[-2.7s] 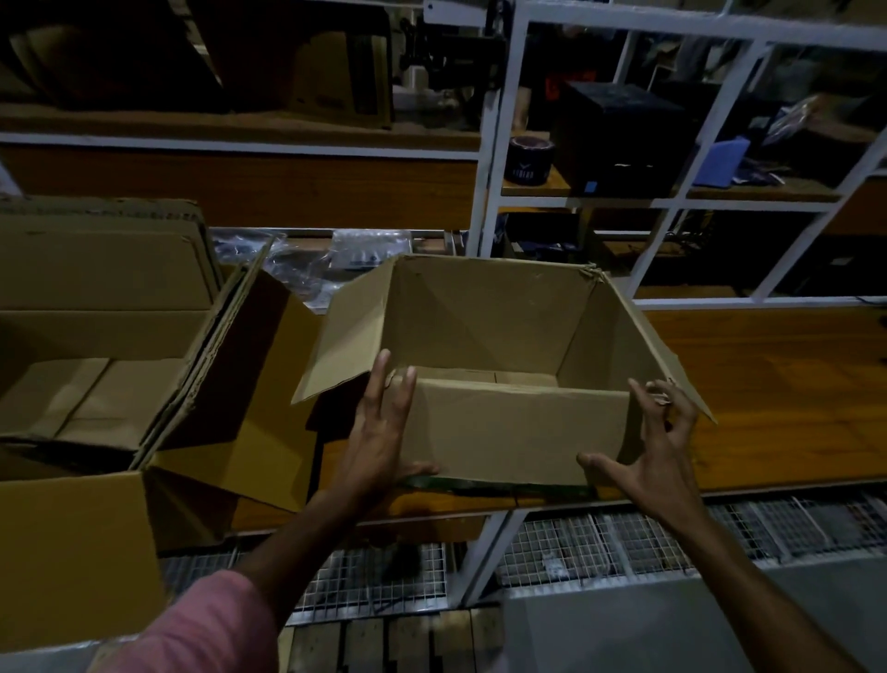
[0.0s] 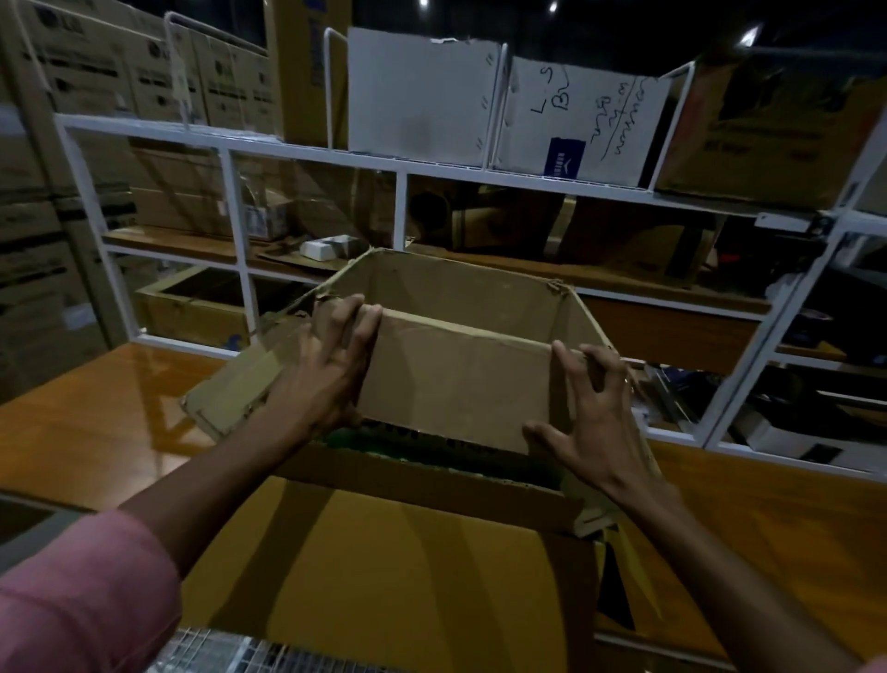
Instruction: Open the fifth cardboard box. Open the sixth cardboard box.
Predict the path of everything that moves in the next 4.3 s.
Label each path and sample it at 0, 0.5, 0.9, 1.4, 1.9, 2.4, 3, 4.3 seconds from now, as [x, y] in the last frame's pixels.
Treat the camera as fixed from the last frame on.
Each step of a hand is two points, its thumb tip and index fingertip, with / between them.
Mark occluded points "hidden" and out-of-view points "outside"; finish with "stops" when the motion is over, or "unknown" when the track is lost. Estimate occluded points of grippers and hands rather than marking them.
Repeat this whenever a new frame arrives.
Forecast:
large worn cardboard box with green tape: [457, 361] [434, 396] [423, 398] [433, 396] [434, 410] [501, 411] hidden hidden
left hand: [363, 433]/[374, 313] [337, 456]/[354, 353] [406, 443]/[412, 388] [469, 444]/[458, 399] [514, 447]/[503, 418] [820, 552]/[806, 485] outside outside
right hand: [526, 428]/[557, 344] [507, 455]/[526, 399] [508, 454]/[525, 414] [539, 445]/[559, 408] [564, 440]/[567, 428] [815, 547]/[828, 496] outside outside

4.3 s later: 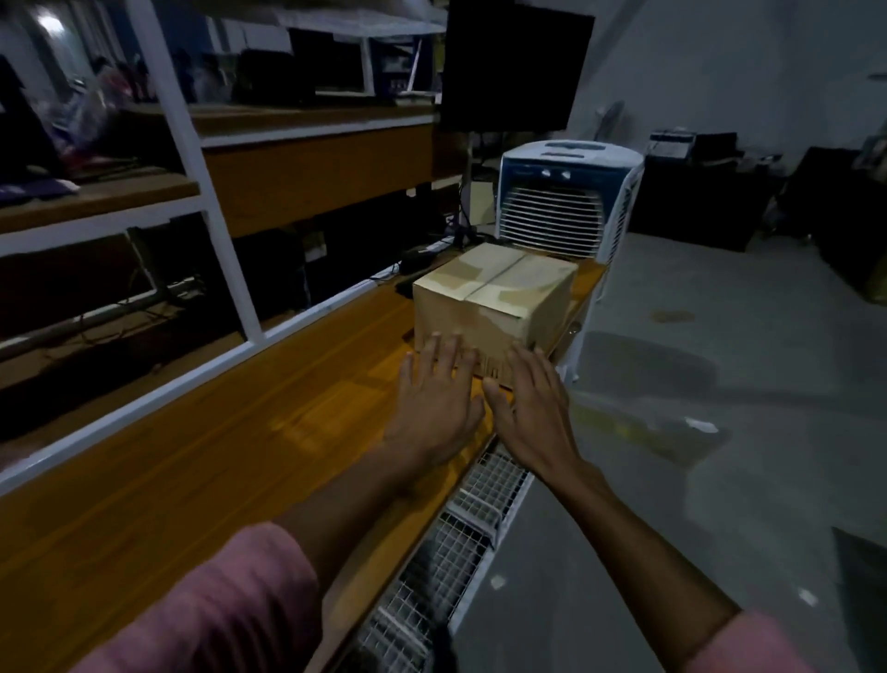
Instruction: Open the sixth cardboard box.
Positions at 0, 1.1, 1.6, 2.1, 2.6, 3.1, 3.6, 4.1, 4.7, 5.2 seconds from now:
small tan PICO cardboard box: [495, 305] [449, 307] [428, 318] [424, 321] [352, 321] [339, 408] [334, 402] [323, 411] [290, 426] outside
left hand: [481, 390]/[469, 349] [412, 358]/[379, 316] [396, 365]/[363, 306] [451, 327]/[427, 267] [350, 350]/[311, 349] [241, 454]/[172, 403] [256, 445]/[177, 411] [202, 455]/[156, 416] [203, 470]/[170, 435] outside
right hand: [492, 377]/[507, 350] [472, 392]/[473, 391] [440, 392]/[452, 374] [449, 341]/[467, 308] [383, 398]/[390, 365] [387, 406]/[388, 402] [409, 376]/[414, 376] [396, 357]/[418, 328] [355, 389]/[342, 362] outside/[3, 605]

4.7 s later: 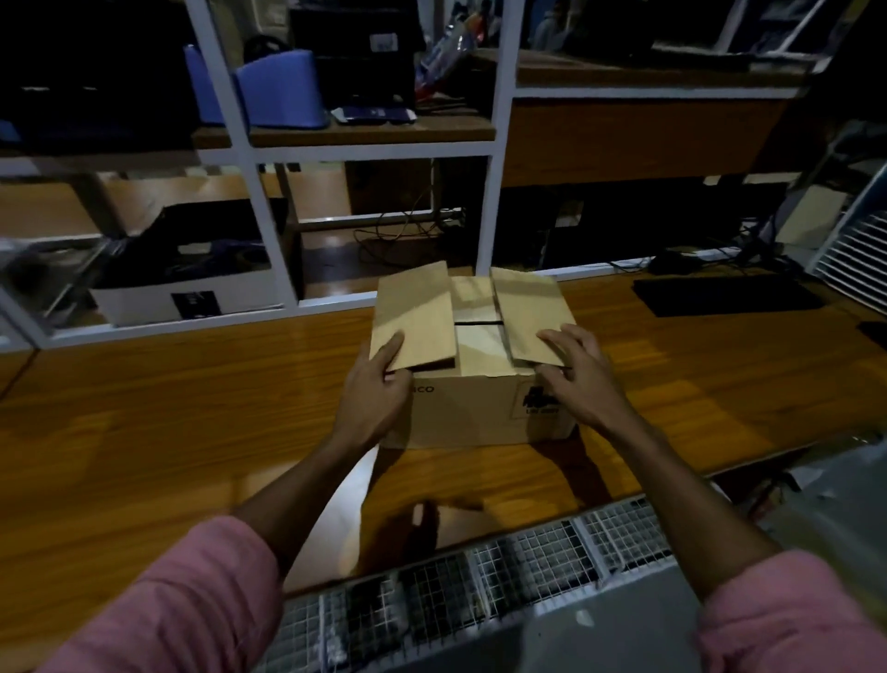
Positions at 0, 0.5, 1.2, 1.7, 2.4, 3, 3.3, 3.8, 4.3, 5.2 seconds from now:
small tan PICO cardboard box: [474, 364] [199, 428] outside outside outside outside outside outside outside outside
left hand: [403, 363]/[396, 327] [115, 451]/[85, 425] outside outside outside outside outside outside outside outside
right hand: [540, 364]/[541, 334] [263, 416]/[283, 380] outside outside outside outside outside outside outside outside

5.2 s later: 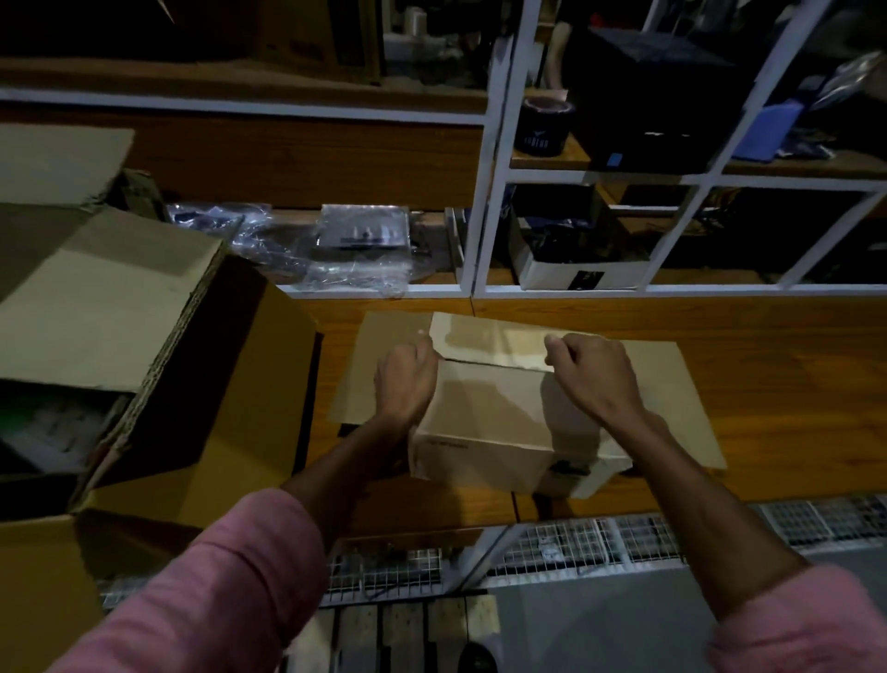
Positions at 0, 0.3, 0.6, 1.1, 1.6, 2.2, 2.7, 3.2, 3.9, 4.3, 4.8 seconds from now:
small tan PICO cardboard box: [516, 402] [510, 411] [516, 418] [512, 413] [510, 404] [512, 414] [511, 404] [506, 417] [515, 427] [515, 415] [444, 230]
left hand: [418, 333]/[434, 367] [448, 408]/[453, 427] [450, 456]/[446, 442] [458, 446]/[447, 446] [470, 385]/[469, 367] [483, 362]/[462, 329] [467, 400]/[466, 385] [462, 472]/[460, 457] [467, 538]/[458, 433] [468, 482]/[458, 385] [349, 359]/[326, 185]
right hand: [552, 335]/[557, 369] [529, 416]/[522, 420] [500, 460]/[496, 456] [506, 457]/[505, 464] [502, 365]/[524, 314] [518, 345]/[516, 330] [528, 381]/[521, 379] [528, 494]/[519, 469] [553, 520]/[586, 470] [561, 499]/[595, 398] [512, 371]/[591, 203]

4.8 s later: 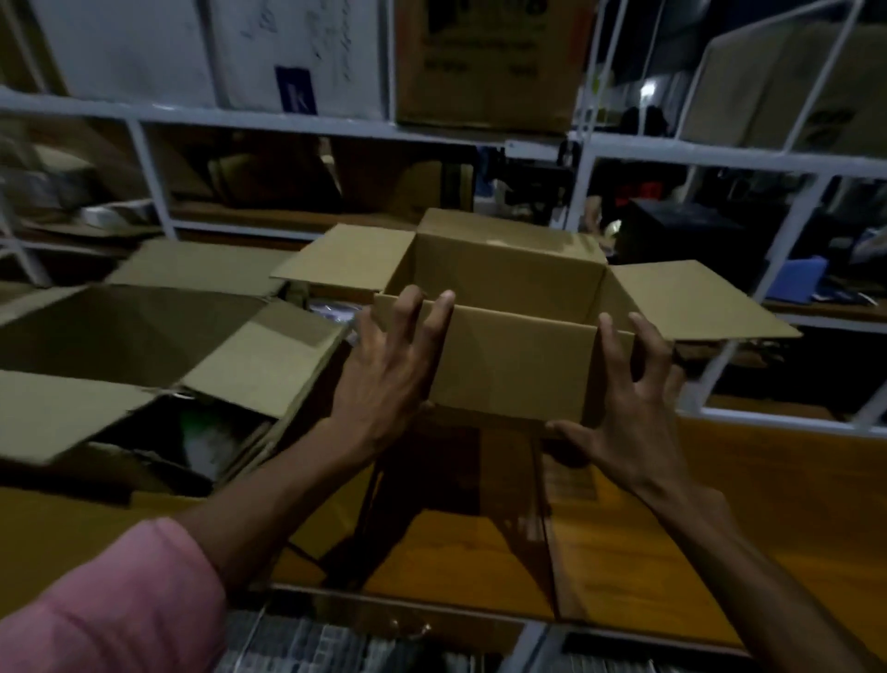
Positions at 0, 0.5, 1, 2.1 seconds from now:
small tan PICO cardboard box: [506, 326] [136, 221] outside [30, 339]
left hand: [431, 408]/[440, 295] [100, 319]/[41, 166] outside outside/[1, 368]
right hand: [549, 432]/[603, 317] [234, 329]/[251, 190] [39, 344]/[41, 222] [47, 378]/[111, 372]

